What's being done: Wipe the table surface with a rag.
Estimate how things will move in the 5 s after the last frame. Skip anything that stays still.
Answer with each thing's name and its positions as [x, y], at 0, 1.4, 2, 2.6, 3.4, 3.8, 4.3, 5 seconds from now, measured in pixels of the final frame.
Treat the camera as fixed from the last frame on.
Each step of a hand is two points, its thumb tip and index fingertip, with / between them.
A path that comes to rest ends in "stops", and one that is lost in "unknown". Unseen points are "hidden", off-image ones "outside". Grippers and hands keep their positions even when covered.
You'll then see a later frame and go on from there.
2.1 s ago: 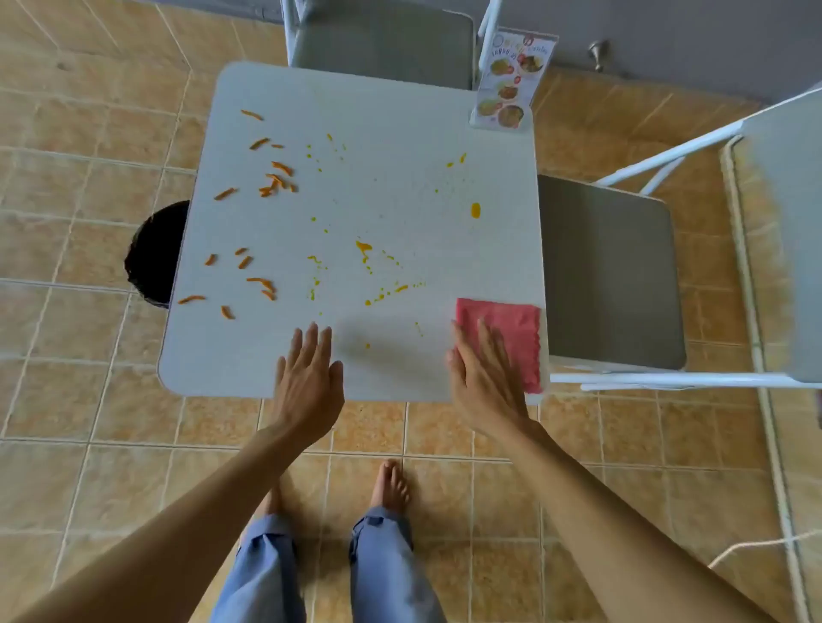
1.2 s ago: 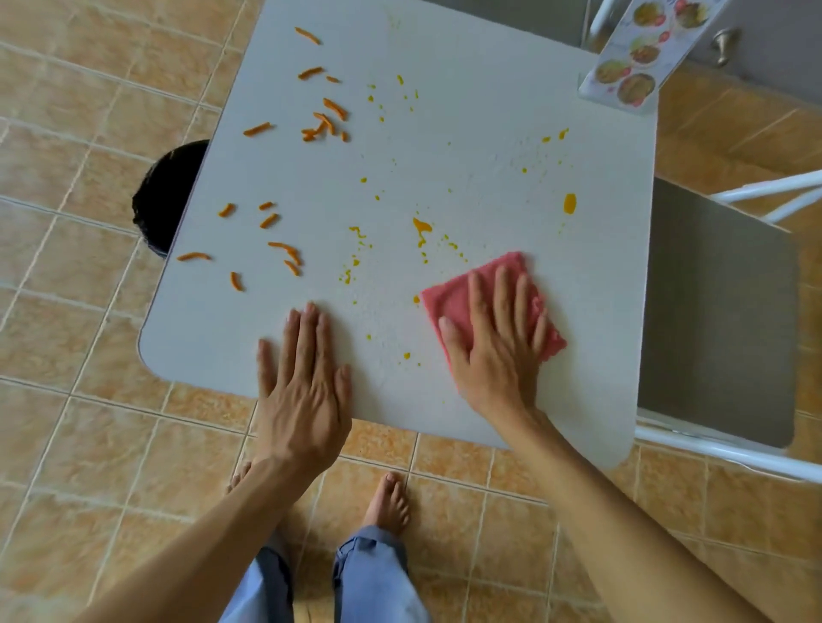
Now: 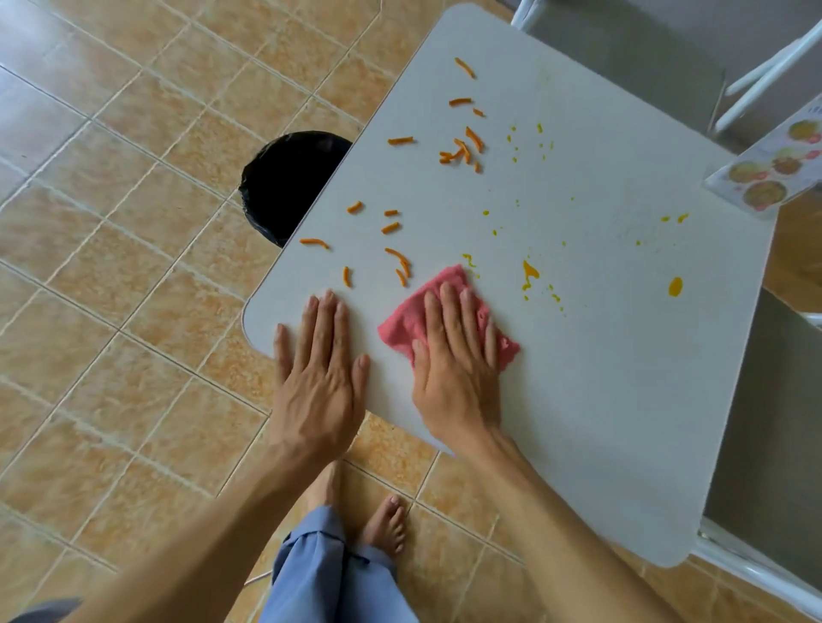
pink rag: [450, 333] [576, 319] [673, 329] [667, 286] [702, 241] [667, 221] [615, 203] [556, 187]
left hand: [360, 353]/[332, 303] [491, 273]/[471, 225] [496, 274]/[475, 227] [496, 272]/[472, 227] [500, 262]/[475, 217] stops
right hand: [421, 341]/[437, 297] [540, 323]/[566, 286] [652, 315]/[683, 307] [641, 287]/[659, 263] [696, 240]/[702, 212] [648, 210]/[656, 186] [583, 207]/[601, 180] [518, 194]/[527, 162]

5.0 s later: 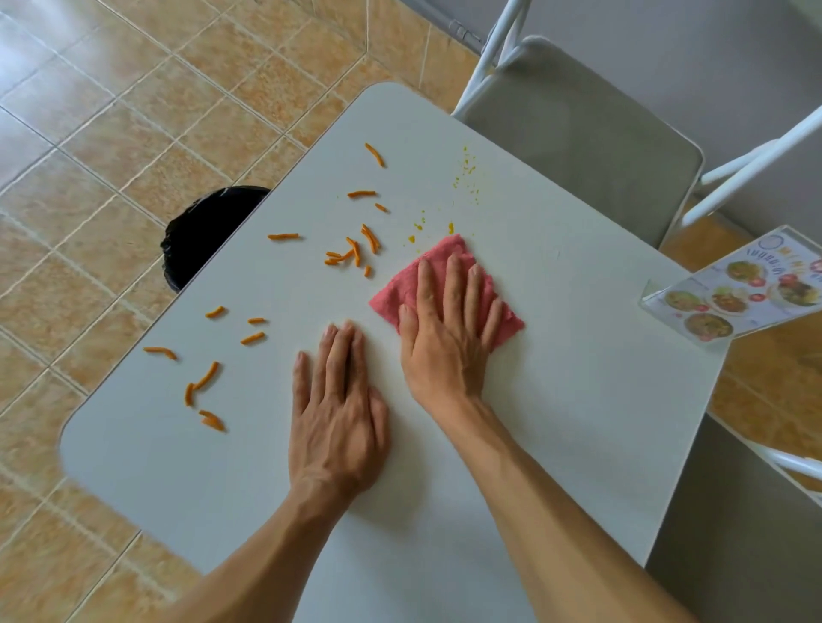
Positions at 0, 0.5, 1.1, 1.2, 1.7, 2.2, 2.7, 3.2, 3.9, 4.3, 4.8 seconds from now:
pink rag: [447, 308] [448, 297] [581, 258] [558, 237] [526, 207] [465, 185] [456, 243] [564, 266] [640, 379] [666, 411] [614, 459]
left hand: [370, 390]/[350, 334] [366, 387]/[346, 333] [373, 332]/[327, 289] [376, 331]/[331, 288] [377, 329]/[333, 284] [376, 331]/[331, 288] [375, 329]/[332, 287] [371, 328]/[329, 286] [457, 395]/[442, 339] stops
right hand: [411, 306]/[430, 268] [438, 322]/[424, 275] [560, 239]/[591, 219] [534, 228]/[558, 200] [503, 200]/[521, 171] [439, 170]/[466, 150] [431, 249]/[446, 212] [548, 247]/[580, 236] [632, 371]/[658, 349] [662, 407]/[694, 396] [586, 455]/[619, 427]

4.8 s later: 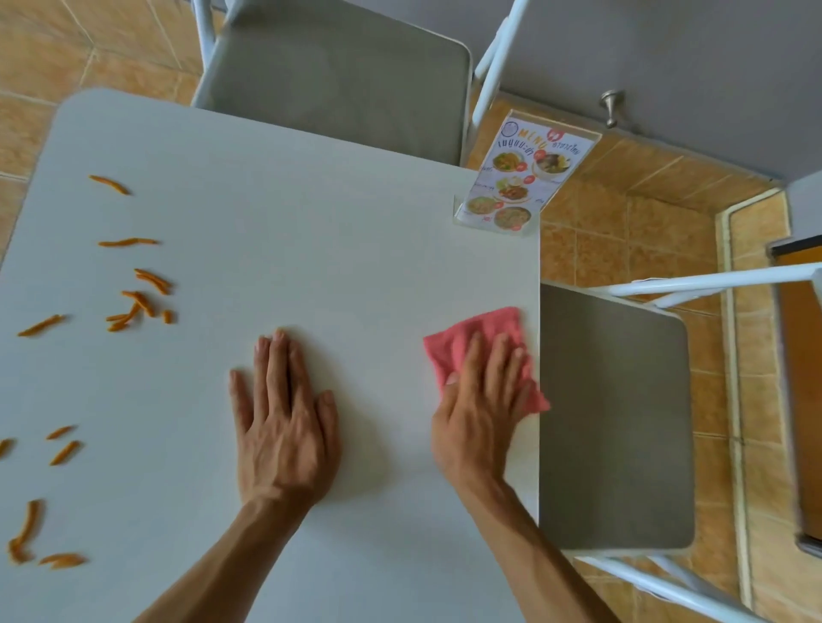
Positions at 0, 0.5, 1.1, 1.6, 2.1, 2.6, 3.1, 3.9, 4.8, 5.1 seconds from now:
pink rag: [485, 369] [454, 357] [331, 357] [327, 357] [423, 412] [469, 547] [502, 593] [364, 486] [259, 540] outside
left hand: [320, 395]/[281, 347] [312, 399]/[281, 345] [197, 483]/[151, 441] [192, 489]/[142, 447] [195, 485]/[144, 440] [270, 569]/[228, 510] [265, 572]/[229, 515] outside/[127, 608] outside outside
right hand: [462, 379]/[481, 339] [420, 341]/[444, 313] [296, 383]/[286, 332] [300, 374]/[299, 326] [392, 415]/[400, 371] [438, 554]/[443, 502] [486, 596]/[512, 546] [331, 491]/[345, 442] [224, 532]/[258, 486] outside

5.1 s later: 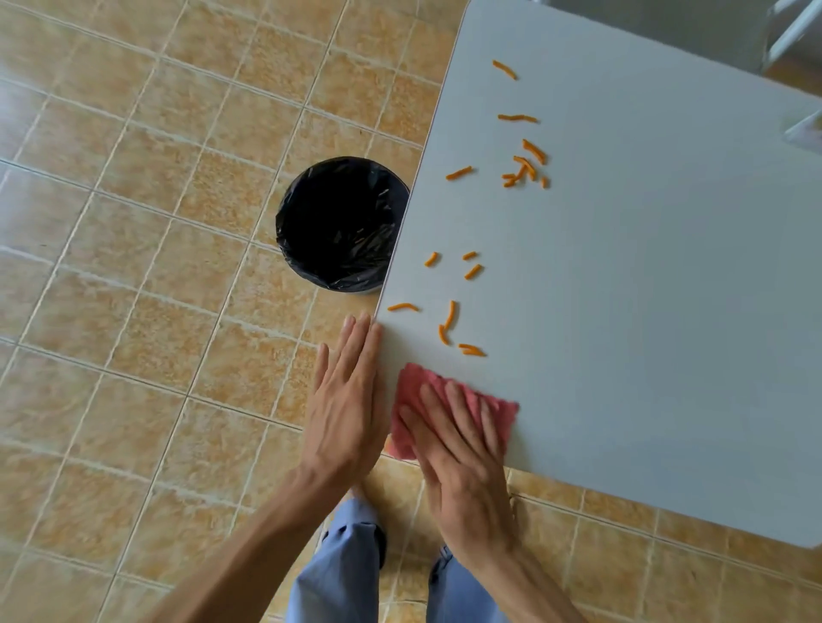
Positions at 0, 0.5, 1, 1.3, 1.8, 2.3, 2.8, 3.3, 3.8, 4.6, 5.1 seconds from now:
pink rag: [451, 419] [436, 296] [457, 249] [466, 326] [526, 258] [612, 234] [634, 130] [495, 109] [531, 68] [588, 133] [627, 190]
orange stick crumbs: [488, 216] [486, 206] [503, 170] [506, 168] [511, 170] [497, 183] stops
left hand: [376, 368]/[374, 321] [320, 343]/[326, 312] [343, 336]/[351, 306] [378, 317]/[379, 285] [447, 221]/[425, 179] [463, 218]/[430, 180] stops
right hand: [423, 438]/[412, 400] [409, 300]/[401, 268] [431, 254]/[427, 218] [438, 331]/[435, 286] [509, 245]/[523, 213] [600, 217]/[611, 188] [621, 136]/[617, 97] [496, 113]/[459, 115] [501, 74]/[477, 52] [578, 141]/[554, 108] [632, 188]/[618, 152]

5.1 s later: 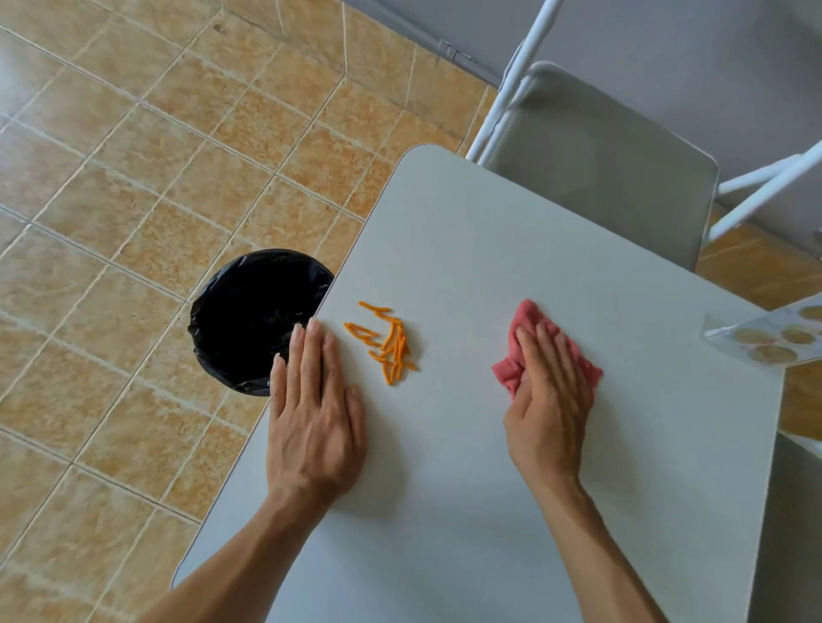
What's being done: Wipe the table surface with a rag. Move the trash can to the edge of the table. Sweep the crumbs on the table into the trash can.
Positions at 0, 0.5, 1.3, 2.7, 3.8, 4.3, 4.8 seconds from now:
pink rag: [546, 358] [524, 405] [495, 480] [495, 480] [489, 441] [386, 338] [379, 343]
black lined trash can: [262, 321] [262, 321] [262, 321] [207, 260] [271, 309] [291, 316] [281, 322]
orange stick crumbs: [388, 343] [388, 343] [388, 343] [388, 343] [388, 343] [298, 308] [190, 317]
left hand: [347, 386]/[319, 335] [350, 387]/[322, 337] [134, 310]/[150, 274] [113, 276]/[115, 195] [179, 334]/[184, 247] [204, 343]/[217, 252] [191, 352]/[205, 262]
right hand: [536, 377]/[532, 332] [500, 408]/[522, 374] [204, 317]/[232, 282] [281, 316]/[305, 255] [448, 423]/[493, 395] [350, 332]/[361, 295] [345, 330]/[357, 304]

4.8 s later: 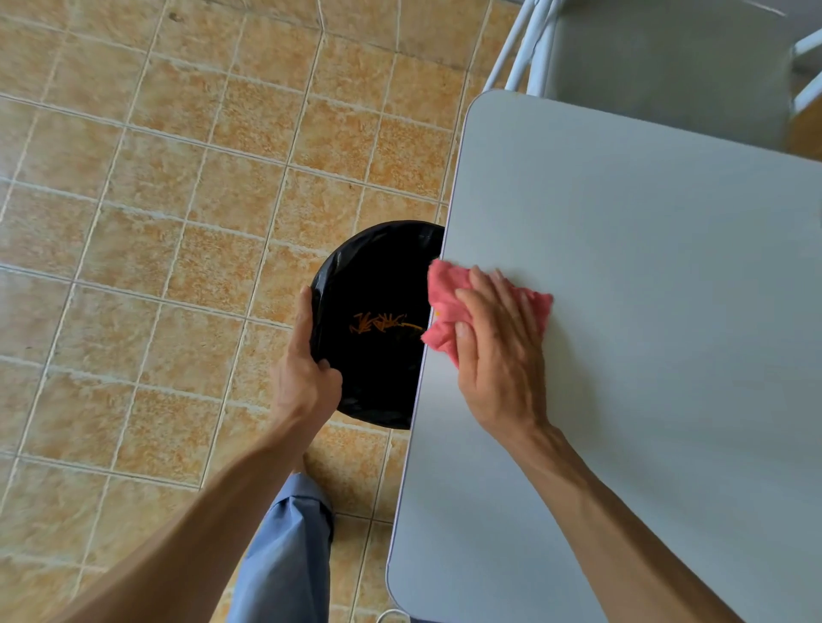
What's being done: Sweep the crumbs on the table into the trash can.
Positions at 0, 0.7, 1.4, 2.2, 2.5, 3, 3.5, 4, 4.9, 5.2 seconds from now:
pink rag: [485, 317] [518, 324] [525, 332] [511, 320] [577, 313] [568, 326] [487, 323] [499, 303] [495, 318] [492, 324]
black lined trash can: [396, 324] [329, 308] [350, 330] [356, 337] [356, 345] [363, 345] [373, 348] [374, 353] [359, 343] [332, 326]
left hand: [320, 375]/[304, 284] [244, 366]/[215, 279] [270, 379]/[248, 295] [276, 379]/[260, 295] [277, 386]/[264, 299] [284, 384]/[272, 302] [295, 384]/[286, 300] [295, 389]/[284, 307] [281, 385]/[264, 303] [254, 373]/[236, 293]
right hand: [469, 316]/[470, 286] [486, 326]/[509, 282] [525, 337]/[518, 308] [504, 340]/[507, 308] [617, 333]/[603, 323] [537, 328]/[557, 296] [459, 338]/[461, 290] [497, 314]/[491, 277] [472, 332]/[488, 290] [353, 324]/[347, 280]

